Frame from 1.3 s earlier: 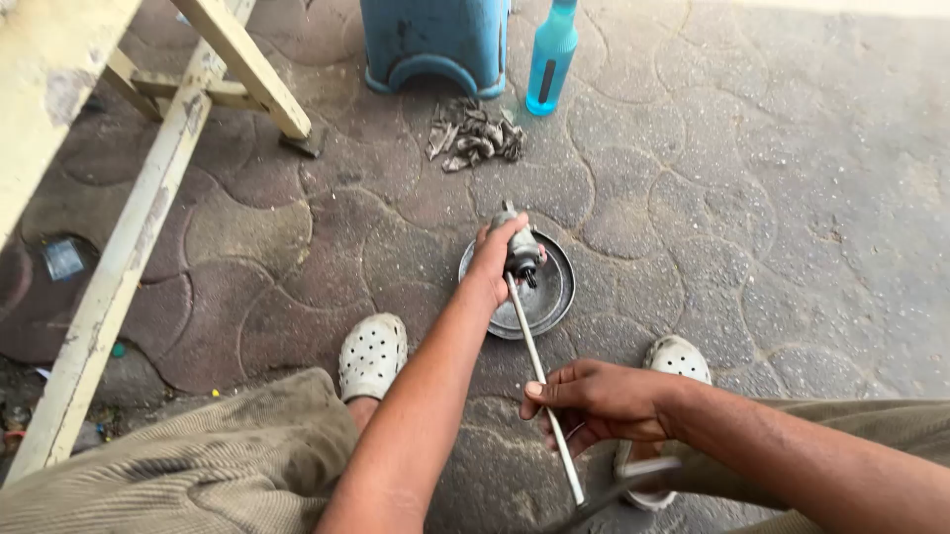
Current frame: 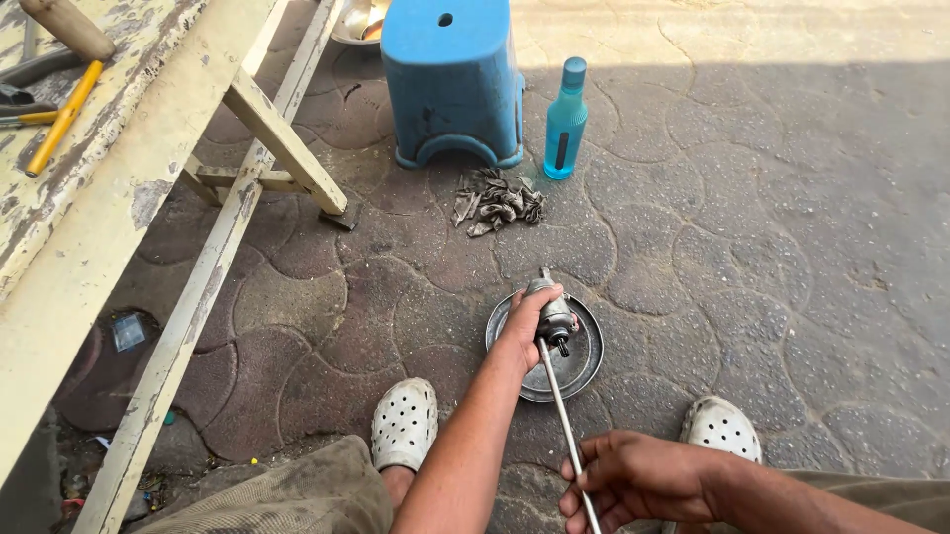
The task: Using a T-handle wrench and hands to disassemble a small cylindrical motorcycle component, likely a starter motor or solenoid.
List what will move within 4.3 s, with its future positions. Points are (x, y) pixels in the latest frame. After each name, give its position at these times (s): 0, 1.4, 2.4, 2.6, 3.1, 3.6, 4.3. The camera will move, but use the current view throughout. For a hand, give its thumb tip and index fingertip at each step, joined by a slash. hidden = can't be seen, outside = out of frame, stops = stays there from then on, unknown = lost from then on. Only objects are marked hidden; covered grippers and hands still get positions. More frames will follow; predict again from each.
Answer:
right hand: (575, 475)/(570, 478) (577, 466)/(580, 472) (578, 452)/(571, 466) (577, 464)/(571, 470) (575, 454)/(577, 471) (571, 436)/(576, 465) (578, 462)/(586, 471)

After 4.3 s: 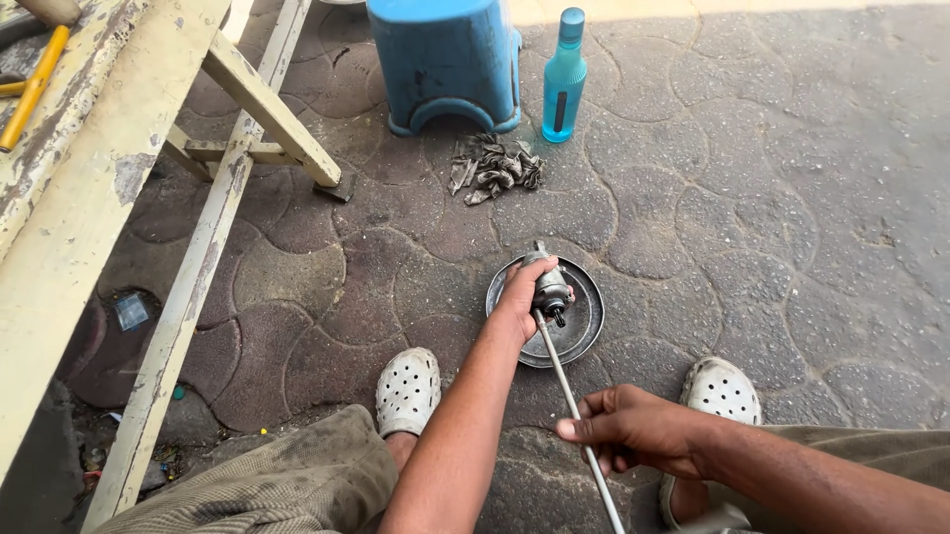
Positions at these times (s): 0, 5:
cylindrical metal starter motor: (548, 283) (527, 272)
steel T-handle wrench: (579, 423) (522, 483)
left hand: (552, 259)/(543, 260) (528, 247)/(531, 258)
right hand: (573, 428)/(581, 436) (542, 482)/(504, 440)

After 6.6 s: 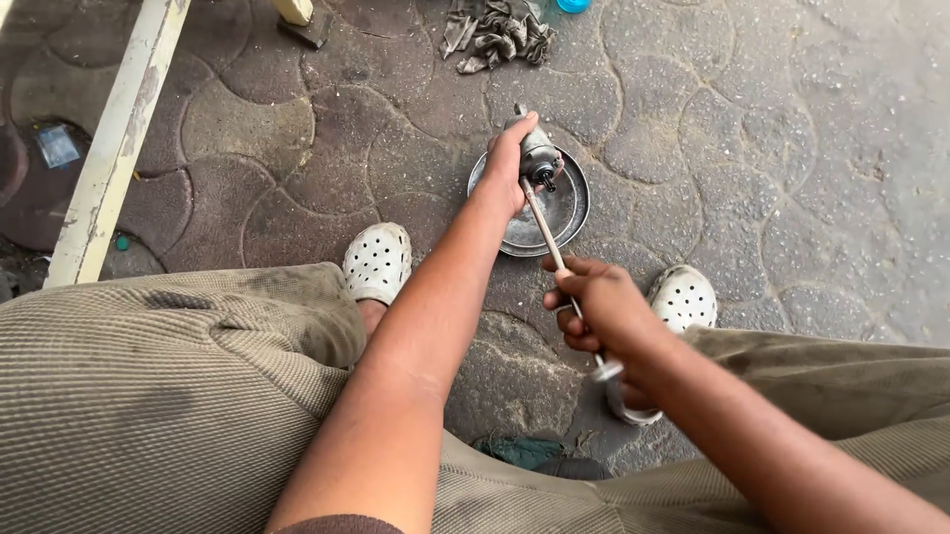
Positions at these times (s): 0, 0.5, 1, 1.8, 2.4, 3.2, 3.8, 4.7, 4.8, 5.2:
steel T-handle wrench: (566, 279) (563, 291) (574, 296) (569, 300) (559, 305) (541, 309) (553, 306) stops
left hand: (535, 112)/(540, 130) (531, 120)/(537, 134) (529, 128)/(528, 137) (529, 129)/(513, 133) (538, 134)/(519, 134) (541, 133)/(524, 132) (533, 130)/(514, 131) (535, 129)/(517, 129) (537, 129)/(520, 130) (542, 125)/(525, 125)
right hand: (564, 278)/(546, 268) (563, 277)/(535, 276) (567, 284)/(544, 281) (567, 294)/(545, 302) (559, 307)/(554, 314) (541, 320)/(533, 318) (539, 322)/(555, 331) (541, 326)/(543, 324) (538, 316)/(539, 321) (545, 321)/(552, 315)

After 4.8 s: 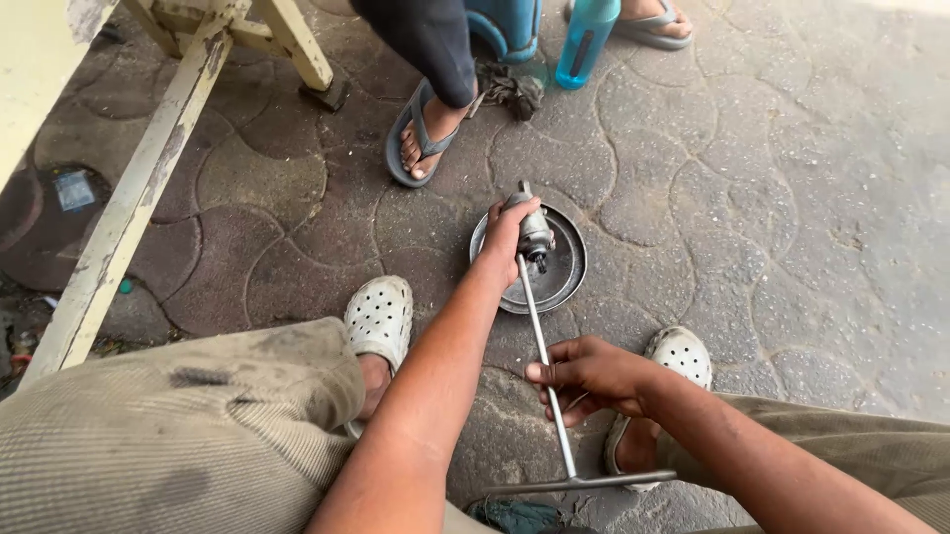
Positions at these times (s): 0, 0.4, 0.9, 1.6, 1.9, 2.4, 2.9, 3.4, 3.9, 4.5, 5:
cylindrical metal starter motor: (531, 227) (535, 223) (532, 228) (530, 226) (530, 224) (528, 210) (534, 205) (536, 209) (533, 207) (534, 212) (530, 228)
steel T-handle wrench: (546, 366) (550, 365) (541, 371) (538, 366) (552, 366) (560, 354) (565, 351) (552, 360) (538, 358) (543, 356) (549, 364)
left hand: (535, 199)/(519, 198) (541, 197)/(523, 194) (538, 202)/(520, 198) (536, 200)/(515, 197) (533, 197)/(518, 195) (496, 163)/(528, 182) (465, 160)/(528, 174) (465, 161)/(526, 174) (470, 156)/(531, 171) (476, 156)/(528, 173) (480, 169)/(525, 191)
right hand: (535, 378)/(535, 383) (541, 383)/(547, 377) (525, 383)/(532, 388) (533, 385)/(532, 385) (539, 372)/(539, 378) (556, 361)/(548, 366) (558, 361)/(553, 362) (552, 370)/(539, 366) (540, 369)/(529, 367) (530, 370)/(534, 377) (540, 361)/(545, 369)

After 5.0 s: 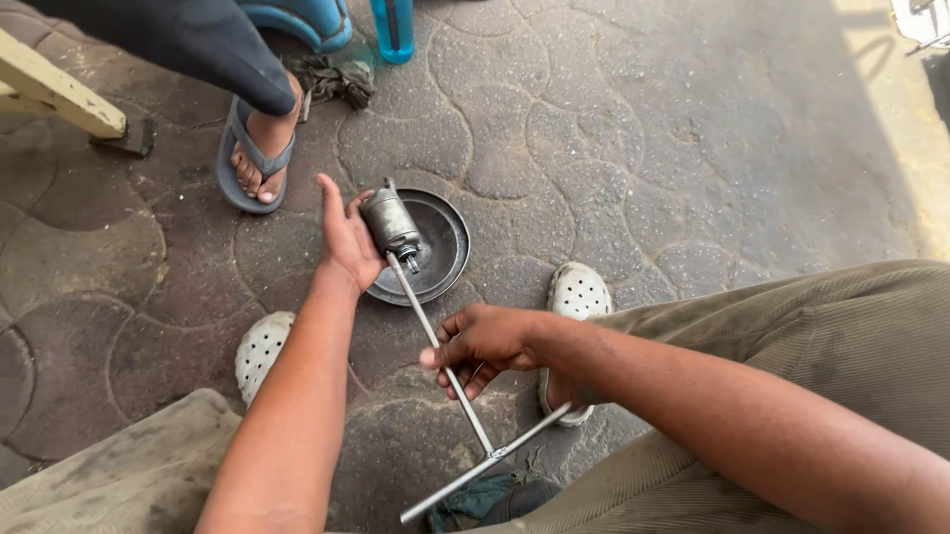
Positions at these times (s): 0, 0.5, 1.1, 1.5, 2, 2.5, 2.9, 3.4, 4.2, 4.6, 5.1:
cylindrical metal starter motor: (390, 224) (391, 229) (393, 228) (392, 225) (392, 226) (393, 227) (395, 229) (392, 230) (405, 244) (412, 251) (397, 256)
steel T-handle wrench: (439, 355) (451, 359) (433, 368) (442, 366) (440, 365) (438, 372) (428, 377) (440, 371) hidden hidden (444, 476)
left hand: (311, 179)/(376, 187) (315, 182)/(377, 193) (315, 184)/(376, 192) (315, 181)/(377, 192) (319, 179)/(377, 192) (325, 180)/(380, 195) (330, 180)/(380, 196) (327, 180)/(380, 196) (380, 199)/(417, 217) (386, 185)/(430, 208) (352, 207)/(391, 229)
right hand: (428, 356)/(438, 360) (433, 364)/(435, 372) (429, 368)/(425, 369) (436, 372)/(426, 375) (436, 374)/(431, 372) (442, 383)/(433, 376) (434, 386)/(421, 384) (443, 380)/(433, 381) (478, 308)/(465, 316) unknown

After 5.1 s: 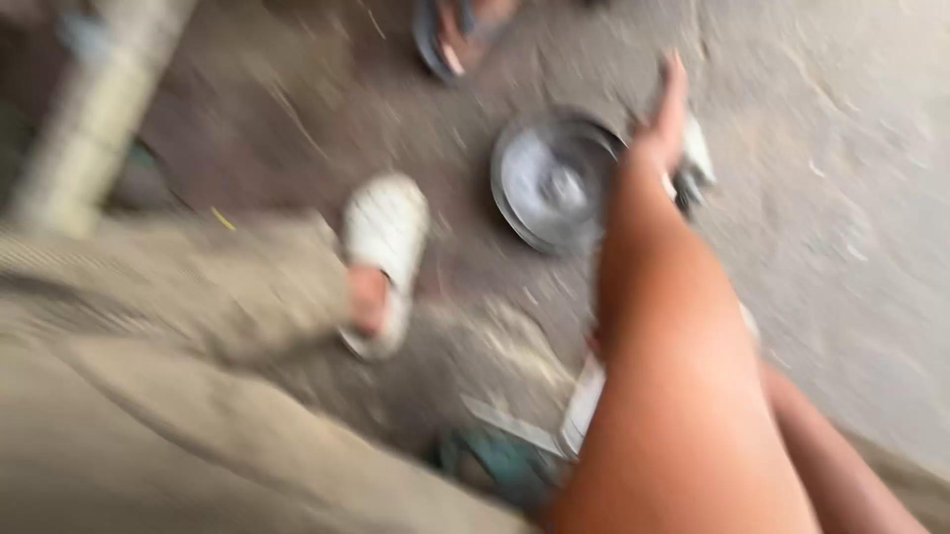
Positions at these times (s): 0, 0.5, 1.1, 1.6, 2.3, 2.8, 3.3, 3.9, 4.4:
cylindrical metal starter motor: (692, 160) (805, 210) (685, 159) (706, 157) (689, 163) (694, 171) (690, 176) (687, 170) (691, 165)
steel T-handle wrench: (585, 400) (728, 385) (691, 333) (683, 331) (644, 328) (659, 336) (668, 335) (655, 333) (650, 333)
left hand: (698, 71)/(695, 126) (691, 101)/(678, 138) (661, 76)/(690, 120) (682, 71)/(705, 117) (673, 78)/(696, 123) (680, 86)/(699, 131) (679, 89)/(695, 134) (673, 88)/(691, 134) (676, 82)/(694, 127)
right hand: (712, 82)/(700, 69) (718, 252)/(699, 256) (679, 332)/(669, 335) (668, 339)/(664, 341) (640, 343)/(628, 339) (643, 346)/(640, 346) (657, 332)/(641, 341) (638, 341)/(644, 343) (643, 339)/(628, 344)

